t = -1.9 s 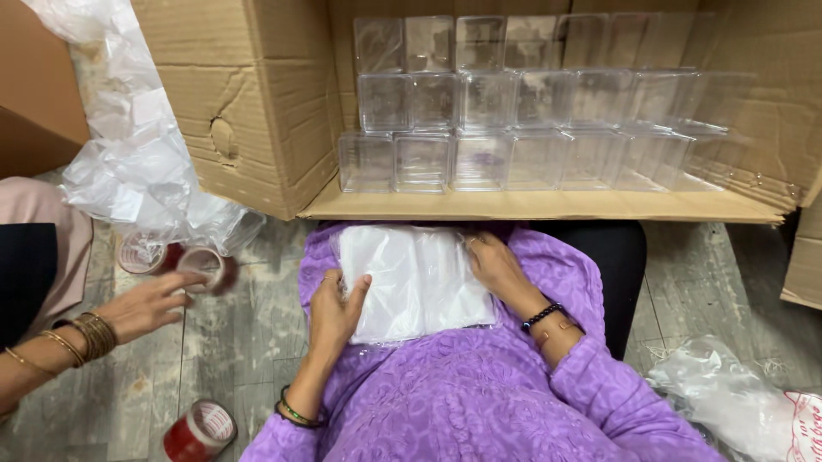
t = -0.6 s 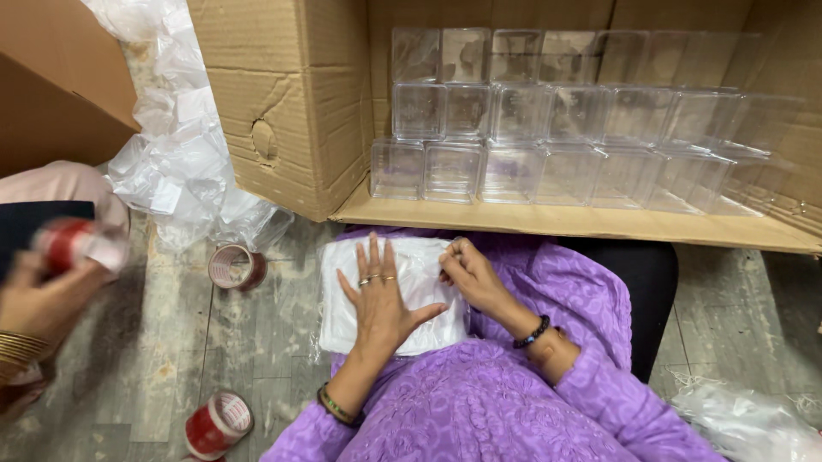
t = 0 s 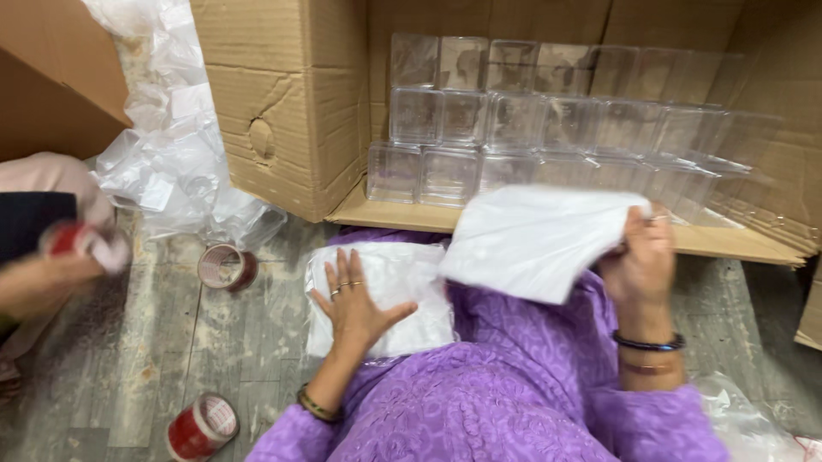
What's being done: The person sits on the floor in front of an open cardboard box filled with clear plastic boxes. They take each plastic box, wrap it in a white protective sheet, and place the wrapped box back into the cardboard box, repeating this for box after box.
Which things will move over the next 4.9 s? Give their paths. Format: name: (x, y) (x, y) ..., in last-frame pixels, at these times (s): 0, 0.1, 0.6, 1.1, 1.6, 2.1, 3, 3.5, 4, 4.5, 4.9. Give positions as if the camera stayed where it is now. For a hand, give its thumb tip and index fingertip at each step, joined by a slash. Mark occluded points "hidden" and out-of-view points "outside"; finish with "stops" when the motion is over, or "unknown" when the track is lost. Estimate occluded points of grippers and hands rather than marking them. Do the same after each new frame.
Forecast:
white protective sheet: (539, 240) (552, 251) (502, 265) (507, 234) (544, 290) (581, 336) (568, 366) (508, 316) (540, 287) (462, 271) (449, 282)
left hand: (417, 311)/(351, 251) (420, 317)/(356, 254) (460, 266)/(488, 249) (523, 285)/(552, 251) (537, 355)/(538, 304) (514, 292)/(557, 305) (577, 379)/(576, 361) (489, 308)/(469, 307) (384, 256)/(393, 257) (451, 216)/(460, 237) (397, 194)/(419, 199)
right hand: (632, 214)/(625, 214) (655, 218)/(647, 218) (601, 273)/(599, 267) (573, 262)/(550, 239) (576, 300)/(569, 287) (649, 340)/(635, 318) (600, 358)/(592, 355) (557, 332)/(572, 287) (547, 317)/(534, 322) (472, 287)/(469, 308) (467, 299)/(462, 319)

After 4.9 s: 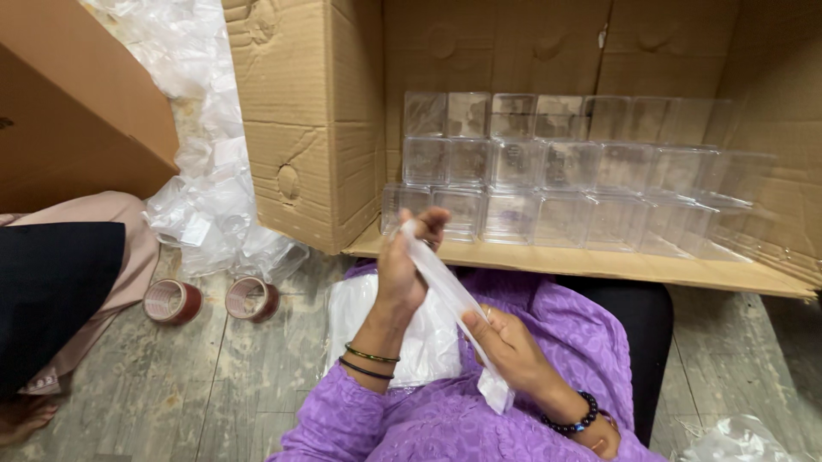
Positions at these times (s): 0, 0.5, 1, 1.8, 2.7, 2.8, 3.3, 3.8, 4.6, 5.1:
white protective sheet: (453, 302) (403, 294) (451, 258) (394, 117) (399, 129) (397, 131) (395, 82) (383, 187) (378, 225) (381, 258)
set of clear plastic boxes: (469, 114) (469, 114) (469, 114) (463, 128) (467, 133) (466, 134) (474, 90) (466, 203) (429, 237) (421, 276)
left hand: (404, 217)/(424, 222) (414, 273)/(438, 267) (404, 258)/(424, 230) (418, 118)/(396, 120) (425, 133)/(409, 135) (425, 133)/(410, 139) (425, 89)/(407, 90) (419, 194)/(404, 167) (419, 266)/(404, 201) (419, 299)/(413, 236)
right hand: (471, 319)/(467, 341) (426, 315)/(427, 336) (472, 294)/(462, 316) (527, 125)/(542, 88) (500, 130)/(530, 120) (501, 133)/(536, 124) (516, 94)/(546, 66) (527, 210)/(553, 184) (425, 276)/(442, 198) (421, 313)/(429, 243)

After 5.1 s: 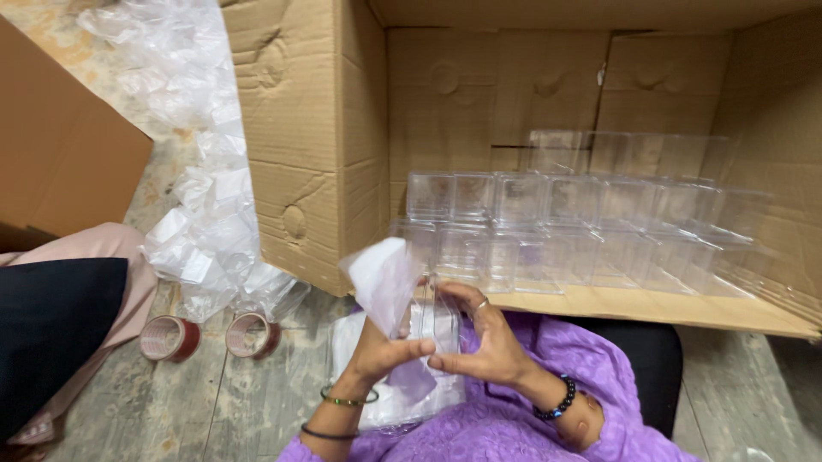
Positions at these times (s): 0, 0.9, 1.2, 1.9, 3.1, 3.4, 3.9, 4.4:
white protective sheet: (389, 303) (390, 312) (396, 312) (383, 322) (401, 248) (403, 249) (369, 257) (429, 309)
set of clear plastic boxes: (430, 321) (425, 333) (430, 331) (423, 341) (432, 272) (432, 272) hidden hidden
clear plastic box: hidden hidden hidden hidden (549, 157) (548, 161) (469, 220) (472, 318)
left hand: (430, 347)/(421, 277) (437, 370)/(418, 282) (440, 364)/(425, 284) (415, 340)/(407, 293) (421, 253)/(403, 256) (422, 255)/(403, 254) (406, 268)/(397, 243) (448, 316)/(456, 267)
right hand: (431, 361)/(437, 287) (442, 371)/(444, 299) (445, 375)/(447, 303) (428, 380)/(430, 314) (519, 147)/(561, 109) (525, 163)/(553, 128) (484, 241)/(488, 184) (458, 356)/(476, 281)

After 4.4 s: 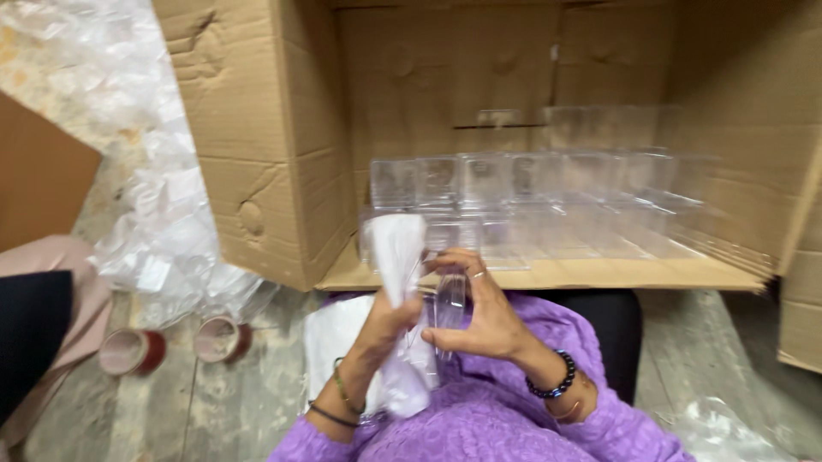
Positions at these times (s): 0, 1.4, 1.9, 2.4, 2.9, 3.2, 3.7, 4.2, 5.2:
white protective sheet: (398, 293) (396, 327) (400, 335) (390, 331) (392, 321) (390, 322) (412, 329) (363, 236) (257, 295)
clear plastic box: (441, 298) (438, 331) (439, 338) (432, 328) (434, 333) (426, 332) (441, 346) (561, 248) hidden
left hand: (416, 298)/(423, 249) (425, 369)/(425, 301) (429, 389)/(424, 301) (407, 310)/(433, 298) (437, 364)/(420, 310) (426, 348)/(416, 294) (439, 345)/(428, 298) (385, 247)/(365, 243) (280, 277)/(292, 289)
right hand: (429, 336)/(442, 261) (430, 369)/(448, 294) (435, 375)/(456, 295) (442, 389)/(441, 291) (454, 380)/(448, 310) (446, 368)/(441, 304) (456, 386)/(460, 322) (546, 267)/(577, 238) (490, 128)/(491, 109)

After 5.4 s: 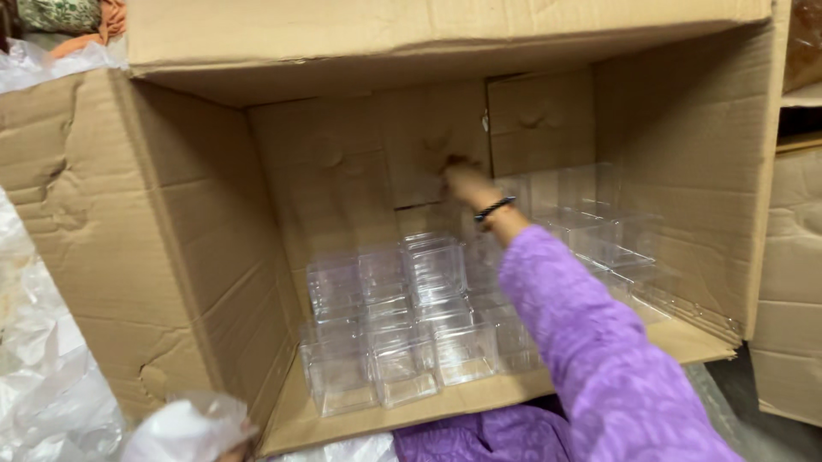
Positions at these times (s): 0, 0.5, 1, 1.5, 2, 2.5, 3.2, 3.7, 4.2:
white protective sheet: (190, 434) (230, 392) (281, 303) (334, 266) (332, 237) (285, 252) outside outside outside
clear plastic lid: (457, 182) (487, 199) (647, 267) (618, 324) (691, 384) (619, 440) outside outside outside
clear plastic box: (334, 285) (334, 285) (334, 285) (342, 285) (334, 277) (329, 268) outside outside outside
left hand: (220, 400)/(229, 415) (284, 393)/(275, 398) (298, 314)/(291, 301) (365, 256)/(360, 246) (357, 250)/(337, 232) (306, 257)/(293, 256) outside/(336, 402) outside/(352, 427) outside/(368, 436)
right hand: (441, 190)/(443, 176) (493, 205)/(496, 187) (653, 279)/(677, 243) (598, 326)/(617, 313) (701, 376)/(697, 353) (606, 440)/(625, 403) outside/(380, 429) outside/(383, 449) outside

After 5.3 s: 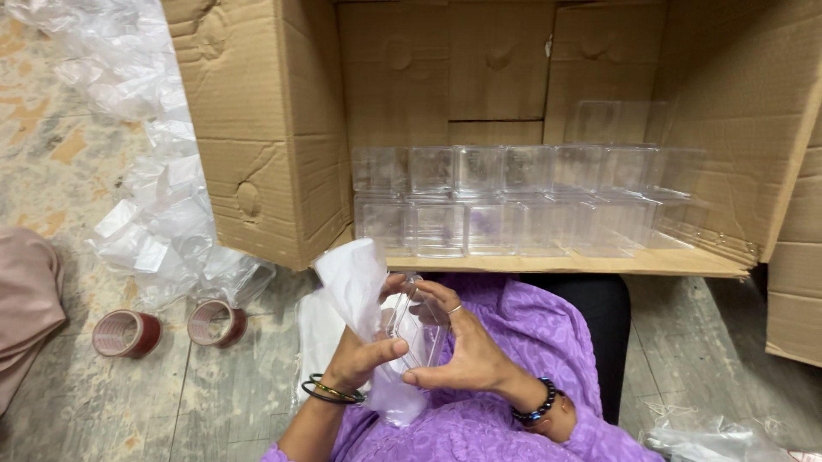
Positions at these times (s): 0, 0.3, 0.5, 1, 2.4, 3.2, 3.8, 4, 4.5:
white protective sheet: (366, 311) (319, 236) (328, 227) (332, 242) (266, 260) (357, 236) (347, 252) (350, 250) (344, 187)
clear plastic lid: (426, 327) (487, 284) (694, 245) (648, 234) hidden hidden hidden hidden hidden
clear plastic box: (406, 323) (487, 278) (719, 230) (664, 216) (663, 210) hidden hidden hidden hidden
clear plastic box: (597, 122) (597, 122) (597, 122) (597, 122) (347, 199) (394, 227) hidden hidden hidden
clear plastic box: (642, 123) (642, 123) (642, 123) (642, 123) (642, 123) (642, 123) (638, 137) (644, 136) (498, 125)
left hand: (402, 349)/(399, 279) (349, 251)/(345, 236) (348, 235)/(331, 231) (344, 250)/(333, 257) (291, 266)/(299, 276) (365, 249)/(359, 247) (358, 271)/(350, 270) (361, 266)/(355, 273) (339, 203)/(344, 188)
right hand: (409, 378)/(416, 284) (467, 325)/(503, 258) (644, 261)/(732, 240) (634, 249)/(682, 211) (338, 214)/(355, 168) (371, 256)/(386, 213) (627, 135)/(663, 120) (619, 134)/(647, 110) (490, 150)/(501, 109)

